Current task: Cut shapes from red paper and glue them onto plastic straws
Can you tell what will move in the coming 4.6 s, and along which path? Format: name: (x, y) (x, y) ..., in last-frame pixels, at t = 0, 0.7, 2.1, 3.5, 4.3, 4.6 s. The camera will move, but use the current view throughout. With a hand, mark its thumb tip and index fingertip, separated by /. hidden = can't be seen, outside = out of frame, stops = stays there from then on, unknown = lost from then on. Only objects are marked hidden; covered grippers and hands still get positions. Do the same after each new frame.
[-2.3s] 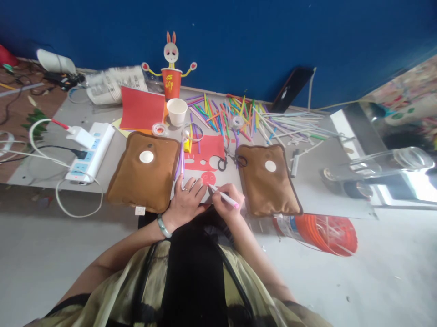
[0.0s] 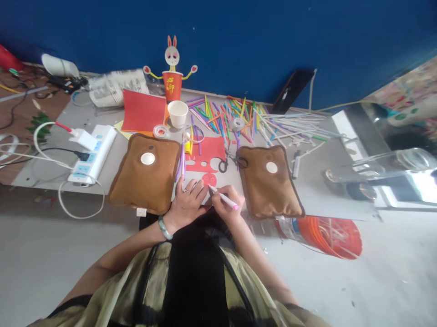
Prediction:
white marker with pink end: (226, 199) (227, 198) (225, 194) (231, 196) (241, 197) (239, 195)
right hand: (218, 192)/(219, 195) (219, 192)/(220, 195) (217, 189)/(217, 193) (224, 190)/(225, 194) (231, 189)/(231, 193) (230, 187)/(229, 191)

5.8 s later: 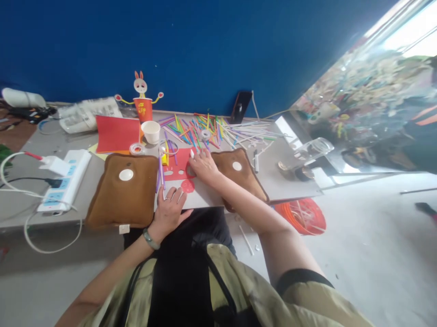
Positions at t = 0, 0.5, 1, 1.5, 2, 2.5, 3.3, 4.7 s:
white marker with dark end: (257, 161) (257, 157) (257, 153) (254, 149) (241, 160) (216, 180) (210, 180) (199, 185)
right hand: (195, 164)/(191, 161) (234, 149)/(238, 144) (256, 153)/(260, 151) (252, 148)/(252, 150) unknown

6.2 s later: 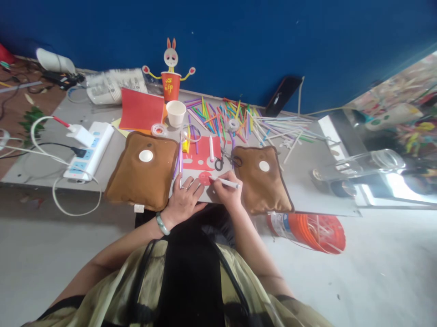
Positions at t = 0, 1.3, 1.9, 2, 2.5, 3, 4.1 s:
right hand: (218, 179)/(220, 183) (222, 178)/(224, 183) (221, 177)/(222, 177) stops

